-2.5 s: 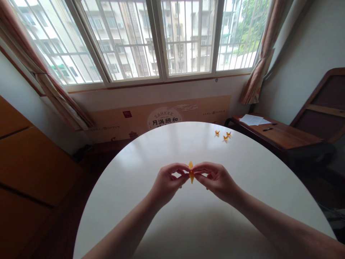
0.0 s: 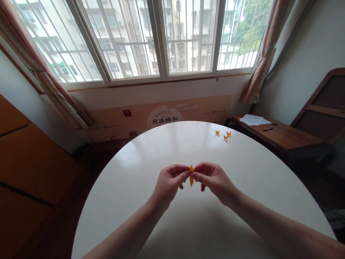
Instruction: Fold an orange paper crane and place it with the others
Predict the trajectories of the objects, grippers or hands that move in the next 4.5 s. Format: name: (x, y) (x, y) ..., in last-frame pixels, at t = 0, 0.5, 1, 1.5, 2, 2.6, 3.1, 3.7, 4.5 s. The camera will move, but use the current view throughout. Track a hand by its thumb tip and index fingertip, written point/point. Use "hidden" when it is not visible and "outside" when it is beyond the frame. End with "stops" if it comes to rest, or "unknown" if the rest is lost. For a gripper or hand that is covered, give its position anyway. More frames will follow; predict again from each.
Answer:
orange paper crane: (191, 176) (192, 175) (191, 171) (191, 172) (190, 173) (192, 169) stops

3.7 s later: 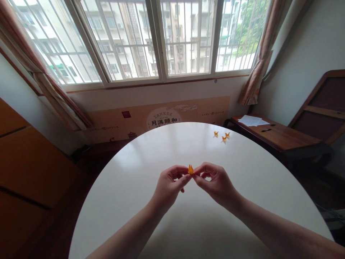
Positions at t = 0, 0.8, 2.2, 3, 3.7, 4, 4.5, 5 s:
left hand: (194, 176)/(191, 173) (192, 175)/(189, 178) (189, 176)/(190, 176) (186, 175)/(191, 175) (185, 176)/(182, 179) (189, 174)/(181, 179) (192, 173)/(183, 174) (190, 173)/(186, 170)
right hand: (193, 176)/(192, 177) (188, 175)/(188, 177) (189, 172)/(189, 174) (188, 178)/(188, 174) (188, 180)/(189, 178) (189, 177)/(189, 176) (191, 173)/(196, 169) (191, 174)/(197, 171)

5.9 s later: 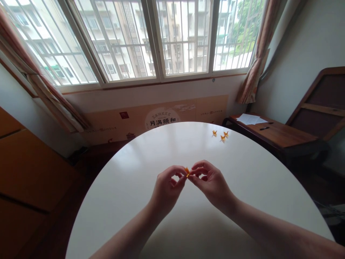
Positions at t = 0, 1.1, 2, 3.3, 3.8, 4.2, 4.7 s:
left hand: (187, 176)/(188, 177) (186, 176)/(189, 182) (191, 175)/(190, 179) (190, 173)/(188, 179) (190, 174)/(191, 176) (191, 174)/(187, 173) (183, 176)/(186, 169)
right hand: (188, 177)/(192, 172) (188, 174)/(189, 171) (190, 174)/(191, 166) (188, 176)/(189, 178) (187, 178)/(190, 177) (188, 177)/(190, 177) (188, 176)/(194, 175)

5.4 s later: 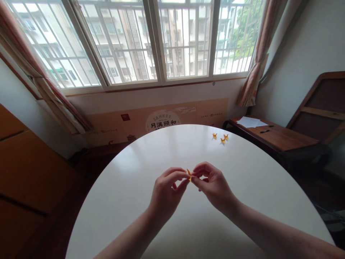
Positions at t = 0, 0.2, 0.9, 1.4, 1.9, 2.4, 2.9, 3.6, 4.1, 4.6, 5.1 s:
right hand: (190, 178)/(193, 175) (189, 178)/(193, 174) (188, 177)/(191, 176) (190, 176)/(190, 167) (190, 178)/(190, 167) (189, 175)/(187, 179) (187, 178)/(188, 180) (189, 181)/(188, 183) (188, 178)/(189, 180) (191, 181)/(191, 182) (192, 183)/(190, 183)

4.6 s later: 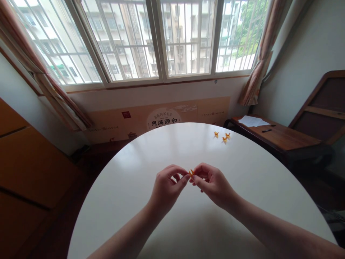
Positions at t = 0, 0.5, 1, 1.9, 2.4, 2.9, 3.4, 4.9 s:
orange paper crane: (191, 173) (191, 176) (191, 175) (191, 175) (188, 185) (195, 173) (191, 176) (191, 178)
left hand: (189, 176)/(189, 178) (188, 178)/(189, 181) (191, 179)/(189, 181) (190, 178)/(190, 180) (185, 191)/(188, 191) (177, 170)/(174, 172) (192, 179)/(190, 180) (193, 180)/(191, 182)
right hand: (193, 178)/(193, 179) (193, 180)/(192, 181) (190, 181)/(189, 183) (192, 180)/(190, 182) (191, 191)/(190, 194) (195, 176)/(196, 181) (190, 180)/(191, 184) (190, 179)/(193, 186)

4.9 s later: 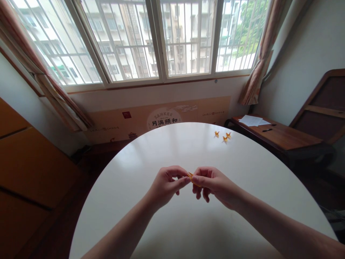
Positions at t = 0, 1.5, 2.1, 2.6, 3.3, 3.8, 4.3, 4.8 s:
orange paper crane: (192, 177) (192, 179) (195, 176) (192, 186) (197, 177) (195, 181) (196, 183) (195, 180)
left hand: (194, 179)/(192, 181) (190, 182)/(190, 184) (187, 173)/(184, 178) (190, 192)/(191, 190) (191, 178)/(187, 180) (195, 179)/(192, 182) (195, 180)/(193, 183) (191, 182)/(191, 182)
right hand: (191, 179)/(194, 185) (191, 185)/(193, 188) (195, 181)/(198, 186) (194, 192)/(194, 194) (197, 181)/(199, 183) (193, 180)/(195, 187) stops

